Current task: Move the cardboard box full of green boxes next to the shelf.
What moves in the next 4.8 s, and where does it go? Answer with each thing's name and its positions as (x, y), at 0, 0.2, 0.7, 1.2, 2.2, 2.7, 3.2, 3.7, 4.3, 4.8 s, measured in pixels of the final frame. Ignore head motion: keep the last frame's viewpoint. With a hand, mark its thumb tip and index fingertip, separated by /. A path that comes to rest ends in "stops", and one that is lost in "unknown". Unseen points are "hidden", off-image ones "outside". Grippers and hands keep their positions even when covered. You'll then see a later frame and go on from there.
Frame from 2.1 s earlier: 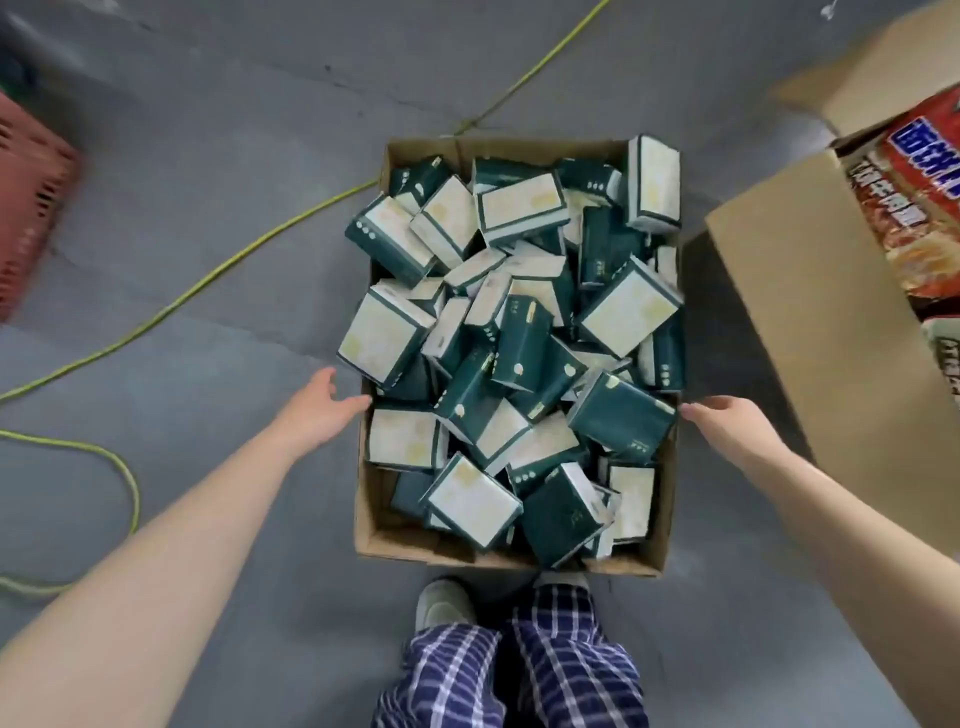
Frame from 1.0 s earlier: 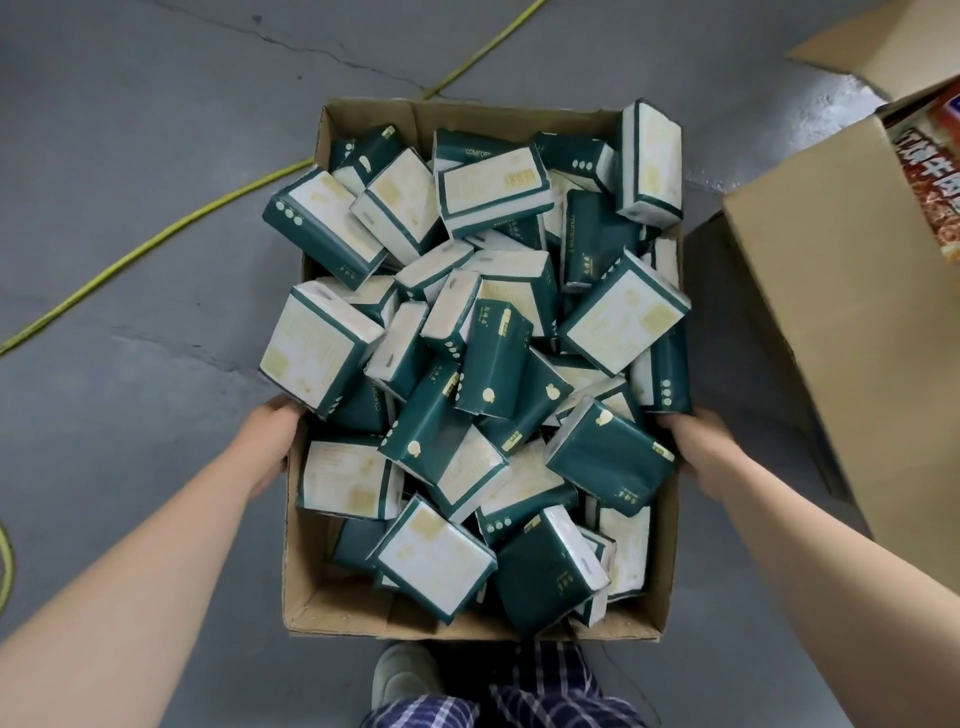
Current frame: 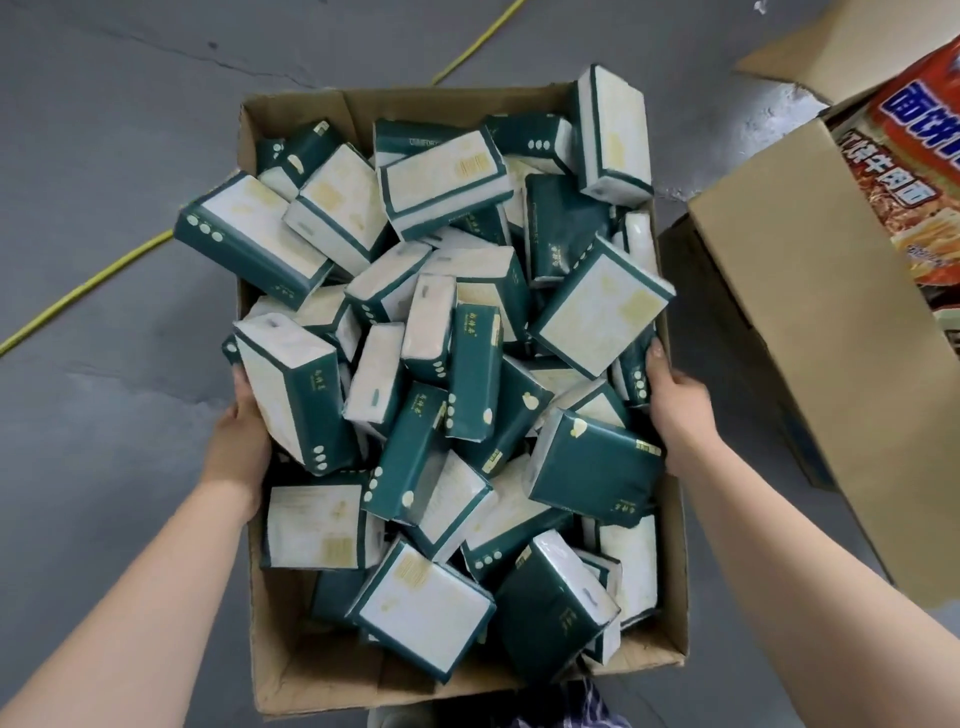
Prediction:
open cardboard box full of green packs: (462, 393) (450, 391) (173, 571) hidden hidden hidden hidden hidden hidden hidden
left hand: (246, 374)/(259, 395) (173, 380)/(214, 410) unknown
right hand: (650, 338)/(634, 367) (671, 306)/(649, 352) outside/(836, 244) unknown

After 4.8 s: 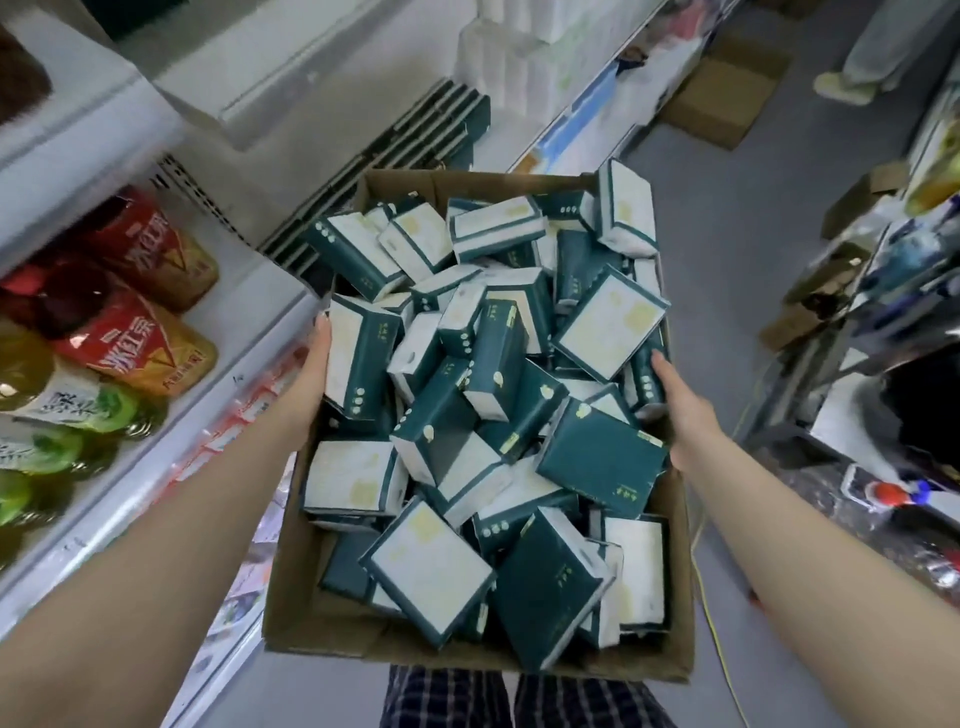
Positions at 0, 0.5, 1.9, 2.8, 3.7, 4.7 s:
open cardboard box full of green packs: (492, 420) (502, 400) (482, 397) (480, 391) stops
left hand: (322, 314)/(341, 338) (389, 295)/(400, 333) (403, 336)/(401, 352) (403, 326)/(395, 335) (459, 361)/(450, 300) (586, 374)/(536, 276)
right hand: (650, 350)/(642, 387) (618, 371)/(617, 409) (556, 387)/(547, 403) (553, 381)/(557, 402) (491, 377)/(526, 320) (687, 395)/(686, 301)

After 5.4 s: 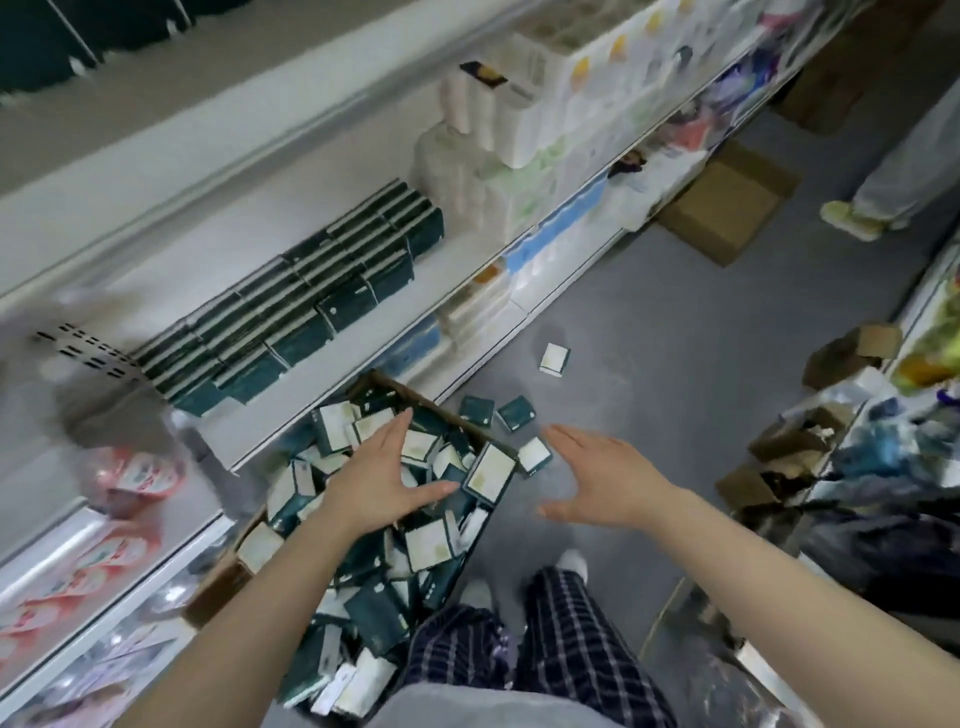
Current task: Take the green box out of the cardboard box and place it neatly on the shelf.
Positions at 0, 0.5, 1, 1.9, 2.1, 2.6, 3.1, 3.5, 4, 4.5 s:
green and white tissue box: (489, 473) (489, 473) (489, 473) (470, 434) (433, 400) (337, 280) (167, 101) (37, 67) outside (6, 62)
left hand: (458, 481)/(408, 405) (449, 453)/(411, 487) (452, 461)/(452, 495) (443, 442)/(442, 456) (411, 418)/(392, 438) (322, 325)/(267, 309) (143, 136)/(95, 91) (11, 97)/outside outside outside
right hand: (534, 507)/(538, 417) (504, 422)/(512, 402) (478, 432)/(498, 434) (467, 409)/(477, 406) (444, 380)/(447, 369) (379, 265)/(374, 264) (216, 93)/(208, 86) (78, 57)/(57, 45) (47, 62)/(44, 65) (58, 64)/(83, 80)

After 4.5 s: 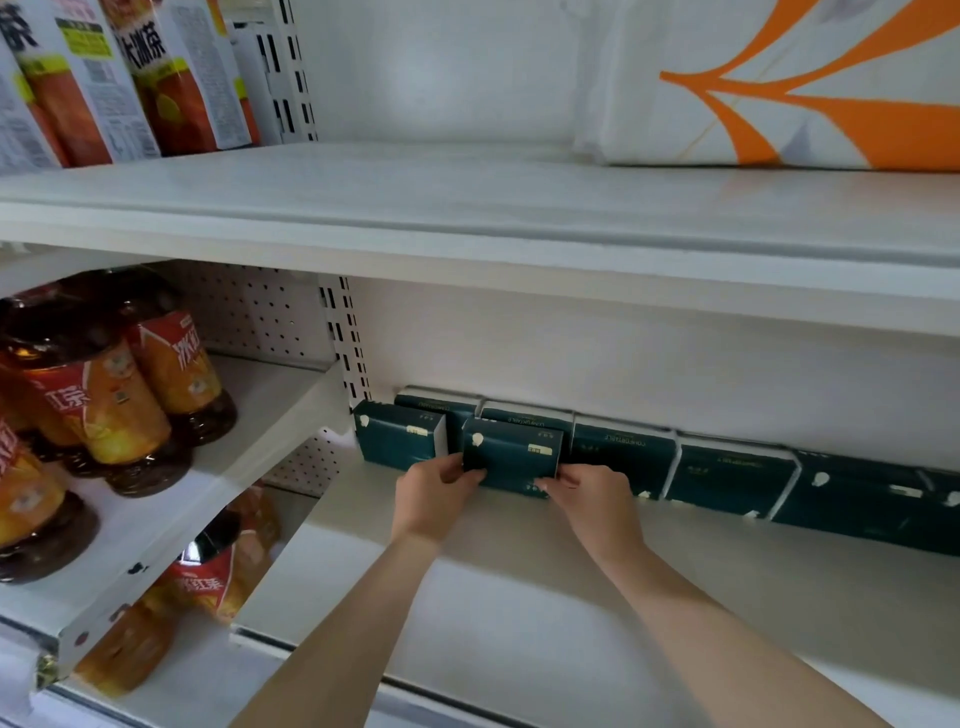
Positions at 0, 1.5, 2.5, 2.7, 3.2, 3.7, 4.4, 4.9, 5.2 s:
left hand: (476, 470)/(463, 455) (432, 418)/(405, 433) outside outside outside outside outside outside outside
right hand: (538, 477)/(544, 492) (547, 477)/(550, 481) outside outside outside outside outside outside outside

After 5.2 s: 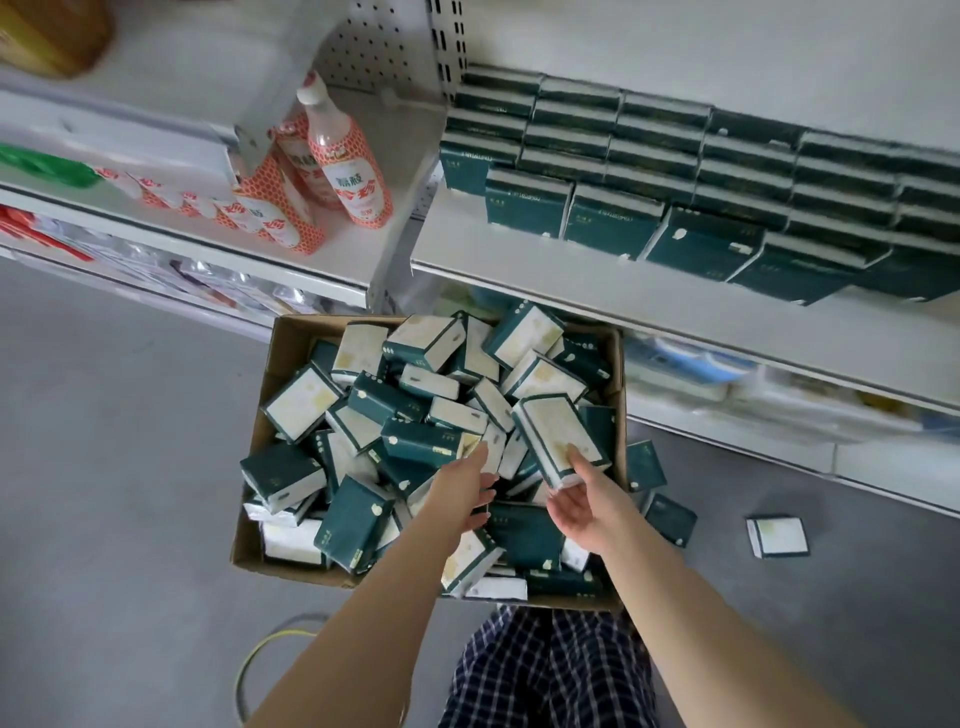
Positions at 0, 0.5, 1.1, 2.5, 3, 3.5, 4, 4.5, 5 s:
green and white tissue box: (558, 438) (600, 449) hidden outside outside hidden hidden hidden hidden
green and white tissue box: (470, 560) (470, 560) (470, 560) (470, 560) (470, 560) (470, 560) (470, 560) (470, 560) (425, 555)
left hand: (484, 441)/(491, 464) (551, 442)/(512, 440) unknown
right hand: (559, 446)/(556, 471) (625, 476)/(634, 475) unknown

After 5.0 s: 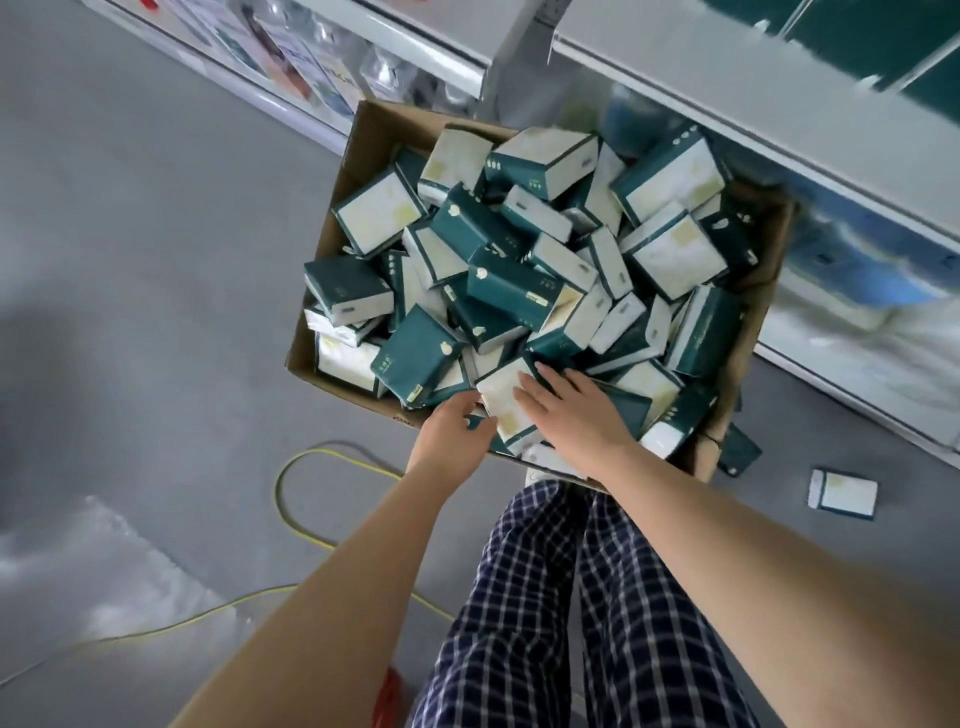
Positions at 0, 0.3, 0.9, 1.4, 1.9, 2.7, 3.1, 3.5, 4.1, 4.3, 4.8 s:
green and white tissue box: (513, 399) (540, 399) (790, 227) hidden hidden hidden hidden hidden hidden hidden hidden
left hand: (491, 413)/(478, 391) (474, 386)/(454, 385) (642, 170)/(604, 200) unknown
right hand: (543, 421)/(517, 375) (559, 420)/(545, 379) (792, 279)/(728, 265) unknown

